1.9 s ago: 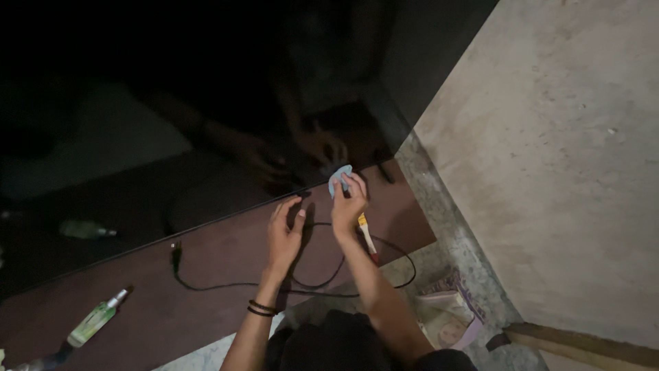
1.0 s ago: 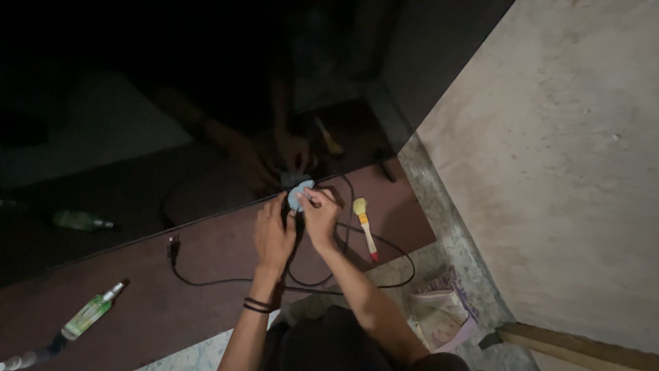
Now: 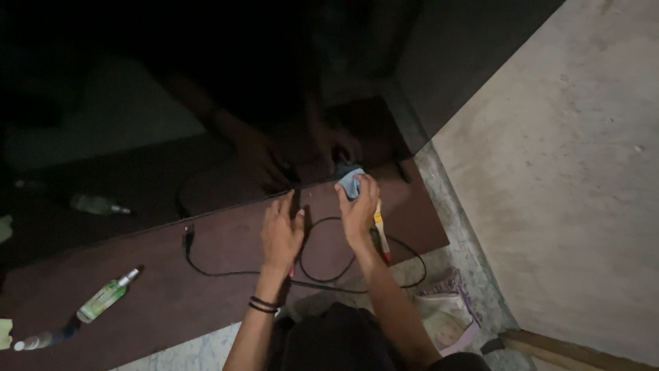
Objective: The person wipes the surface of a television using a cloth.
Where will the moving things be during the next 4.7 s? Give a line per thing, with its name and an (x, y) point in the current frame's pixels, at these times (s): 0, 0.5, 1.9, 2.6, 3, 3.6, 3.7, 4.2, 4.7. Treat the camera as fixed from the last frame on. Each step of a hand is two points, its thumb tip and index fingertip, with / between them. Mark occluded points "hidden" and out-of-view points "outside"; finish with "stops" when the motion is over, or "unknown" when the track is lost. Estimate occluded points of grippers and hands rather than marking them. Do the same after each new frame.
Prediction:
light blue cloth: (350, 182) (347, 184) (281, 194) (271, 191) (201, 208) (193, 215) (185, 218) (194, 216) (177, 230)
left hand: (300, 211)/(289, 190) (299, 212)/(290, 188) (258, 224)/(249, 208) (230, 228)/(223, 212) (202, 245)/(194, 231) (168, 251)/(161, 240) (162, 251)/(155, 239) (182, 239)/(176, 227) (179, 233)/(170, 224)
right hand: (340, 186)/(356, 175) (343, 189)/(347, 176) (280, 208)/(276, 195) (273, 206)/(266, 190) (206, 223)/(195, 209) (196, 223)/(190, 214) (188, 225)/(181, 218) (200, 221)/(192, 211) (187, 236)/(183, 226)

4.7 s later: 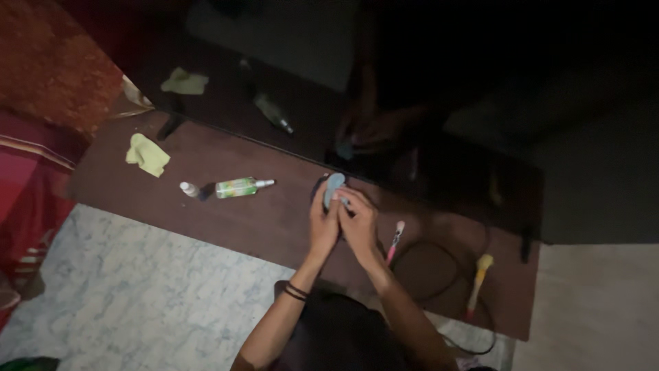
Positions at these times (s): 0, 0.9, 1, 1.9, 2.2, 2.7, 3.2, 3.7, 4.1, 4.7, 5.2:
light blue cloth: (334, 190) (329, 189) (323, 187) (331, 190) (312, 181) (294, 176) (312, 179) (316, 178) (310, 179) (271, 165) (263, 167)
green-labeled spray bottle: (239, 188) (239, 188) (239, 188) (239, 188) (239, 188) (239, 188) (239, 188) (239, 188) (239, 188) (234, 200) (228, 203)
left hand: (336, 194)/(330, 180) (327, 181)/(324, 178) (323, 180)/(319, 180) (332, 185)/(323, 182) (313, 176)/(302, 171) (296, 172)/(290, 172) (313, 174)/(305, 174) (319, 175)/(310, 173) (312, 175)/(301, 171) (271, 160)/(263, 158) (261, 162)/(256, 167)
right hand: (339, 199)/(339, 189) (355, 201)/(353, 195) (355, 201)/(352, 196) (364, 194)/(360, 190) (366, 195)/(362, 190) (365, 195)/(363, 189) (368, 193)/(365, 189) (369, 193)/(366, 189) (369, 193)/(366, 188) (349, 193)/(343, 188) (348, 195)/(342, 190)

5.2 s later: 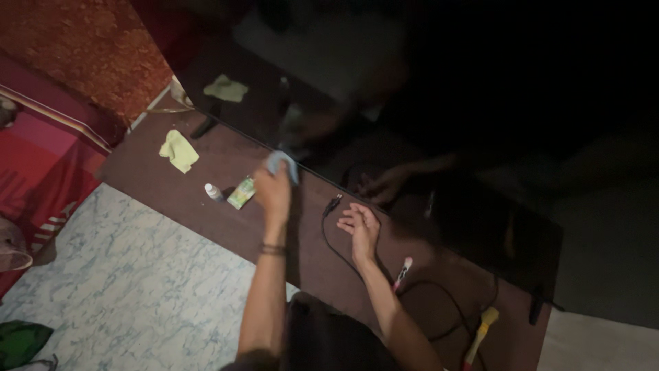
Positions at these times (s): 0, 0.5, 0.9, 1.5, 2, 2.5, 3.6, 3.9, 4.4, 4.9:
light blue cloth: (282, 165) (271, 164) (263, 159) (273, 162) (276, 155) (272, 156) (289, 164) (348, 192) (343, 188) (331, 170)
green-labeled spray bottle: (243, 192) (232, 178) stops
left hand: (282, 160)/(276, 164) (271, 158)/(267, 160) (262, 150)/(260, 150) (277, 156)/(267, 153) (279, 159)/(258, 149) (273, 156)/(262, 144) (289, 162)/(282, 154) (348, 191)/(341, 182) (343, 186)/(336, 181) (330, 169)/(321, 161)
right hand: (355, 209)/(351, 204) (355, 210)/(351, 206) (354, 210)/(350, 207) (351, 210)/(348, 207) (349, 211)/(345, 207) (346, 212)/(342, 209) (352, 213)/(348, 209) (368, 215)/(365, 211) (389, 226)/(385, 220) (416, 230)/(411, 225)

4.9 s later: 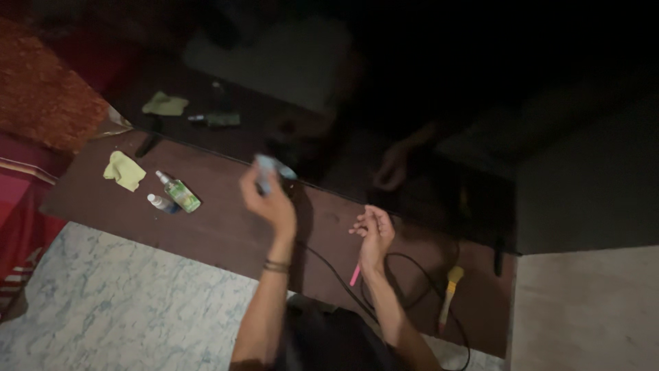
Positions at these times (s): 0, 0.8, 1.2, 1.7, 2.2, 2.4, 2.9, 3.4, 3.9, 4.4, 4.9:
light blue cloth: (271, 171) (320, 174) (342, 182) (336, 178) (350, 165) (372, 182) (387, 186) (392, 192) (375, 207) (421, 235) (442, 262)
left hand: (269, 170)/(259, 164) (320, 179)/(315, 170) (339, 188)/(336, 179) (334, 181)/(331, 176) (346, 174)/(347, 165) (370, 191)/(376, 181) (384, 191)/(393, 183) (387, 201)/(397, 191) (369, 215)/(375, 207) (426, 239)/(427, 232) (443, 260)/(443, 253)
right hand: (369, 212)/(364, 208) (385, 212)/(380, 208) (389, 214)/(385, 209) (390, 214)/(386, 209) (392, 214)/(387, 209) (390, 213)/(386, 208) (392, 216)/(388, 210) (404, 222)/(399, 217) (412, 230)/(408, 225) (426, 247)/(425, 238) (454, 261)/(449, 254)

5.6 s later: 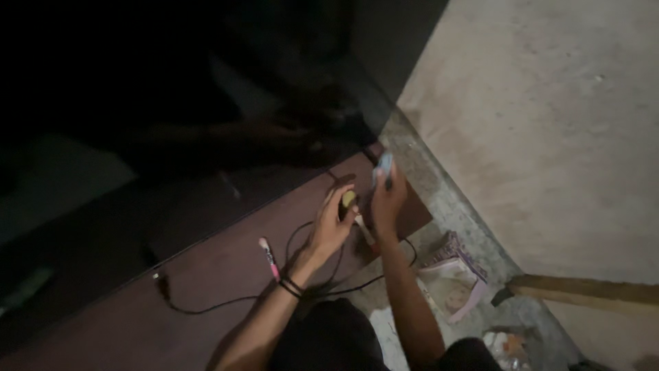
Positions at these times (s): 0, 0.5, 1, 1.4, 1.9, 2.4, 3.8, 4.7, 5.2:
light blue cloth: (384, 168) (371, 160) (360, 162) (362, 167) (364, 161) (370, 157) (369, 154) (381, 149) (359, 156)
left hand: (354, 207)/(352, 184) (361, 200)/(349, 172) (360, 201)/(350, 175) (357, 204)/(349, 182) (359, 198)/(347, 176) (346, 185)/(335, 168) (327, 183)/(334, 169) (326, 190)/(325, 177) (331, 196)/(322, 169)
right hand: (382, 170)/(389, 158) (373, 173)/(372, 158) (366, 178)/(360, 158) (366, 179)/(361, 164) (368, 171)/(366, 157) (373, 155)/(370, 151) (371, 163)/(369, 155) (379, 162)/(380, 146) (355, 177)/(352, 158)

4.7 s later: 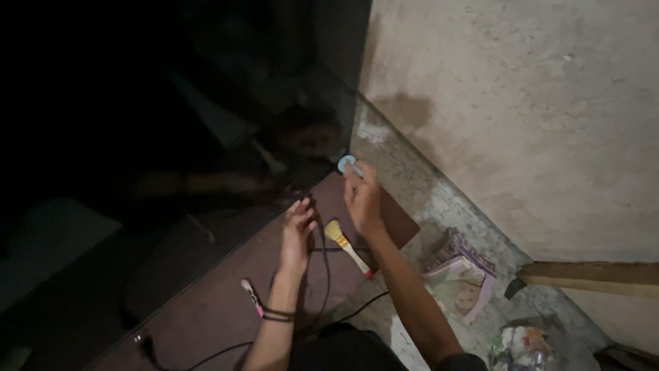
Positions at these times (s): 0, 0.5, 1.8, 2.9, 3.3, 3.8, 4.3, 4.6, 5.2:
light blue cloth: (348, 165) (328, 176) (304, 186) (250, 233) (213, 258) (275, 211) (313, 188) (301, 197) (307, 185)
left hand: (302, 216)/(301, 201) (304, 225)/(290, 200) (252, 252)/(242, 235) (198, 301)/(187, 286) (212, 300)/(199, 281) (250, 272)/(237, 252) (261, 260)/(242, 234) (265, 254)/(243, 231) (268, 247)/(243, 225)
right hand: (349, 178)/(347, 163) (328, 198)/(322, 179) (303, 199)/(297, 182) (257, 238)/(255, 228) (221, 265)/(214, 257) (278, 218)/(272, 211) (314, 195)/(310, 185) (295, 202)/(303, 187) (303, 184)/(311, 178)

